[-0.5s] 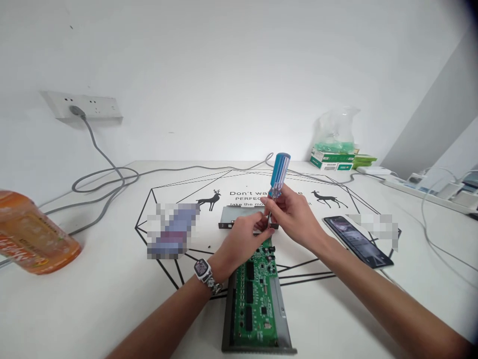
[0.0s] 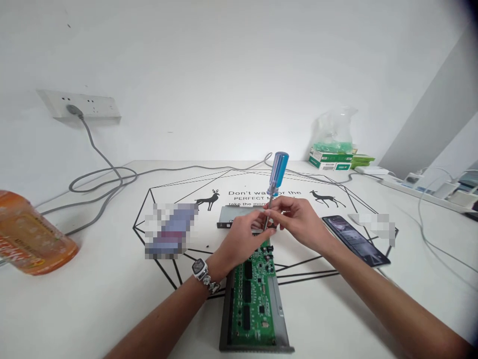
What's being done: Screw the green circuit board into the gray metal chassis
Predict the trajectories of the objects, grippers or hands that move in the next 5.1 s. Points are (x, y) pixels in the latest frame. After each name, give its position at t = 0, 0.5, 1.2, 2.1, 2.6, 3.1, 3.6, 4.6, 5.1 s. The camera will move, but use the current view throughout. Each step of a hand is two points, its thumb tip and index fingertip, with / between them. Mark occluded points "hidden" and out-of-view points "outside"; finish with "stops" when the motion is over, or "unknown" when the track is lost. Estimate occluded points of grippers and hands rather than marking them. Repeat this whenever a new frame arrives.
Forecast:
blue-handled screwdriver: (273, 187) (275, 189) (276, 190) (276, 192) (276, 193) (273, 193) (267, 191) (274, 195) (289, 183)
left hand: (275, 229)/(275, 224) (270, 226)/(276, 227) (274, 227)/(279, 221) (270, 226)/(279, 230) (269, 227)/(278, 227) (267, 227)/(278, 229) (266, 226)/(275, 232) (267, 227)/(277, 231) (256, 236)/(252, 225)
right hand: (268, 211)/(270, 217) (268, 211)/(261, 213) (267, 210)/(264, 216) (269, 204)/(263, 199) (270, 199)/(289, 211) (269, 203)/(271, 207) (278, 204)/(292, 212) (268, 203)/(282, 207) (285, 189)/(288, 194)

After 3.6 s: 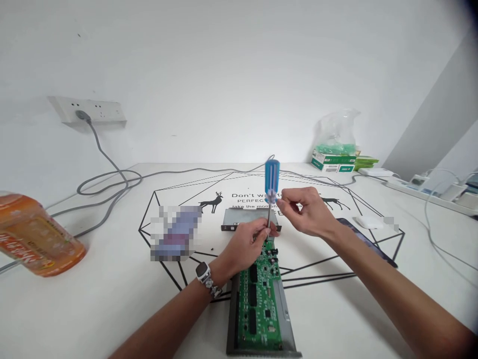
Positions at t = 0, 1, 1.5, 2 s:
blue-handled screwdriver: (271, 194) (278, 198) (293, 187) (309, 261)
left hand: (270, 230)/(279, 236) (271, 230)/(281, 235) (260, 240)/(256, 228) (243, 259)/(235, 270)
right hand: (282, 207)/(296, 215) (272, 206)/(286, 211) (289, 193)/(292, 198) (300, 252)/(319, 264)

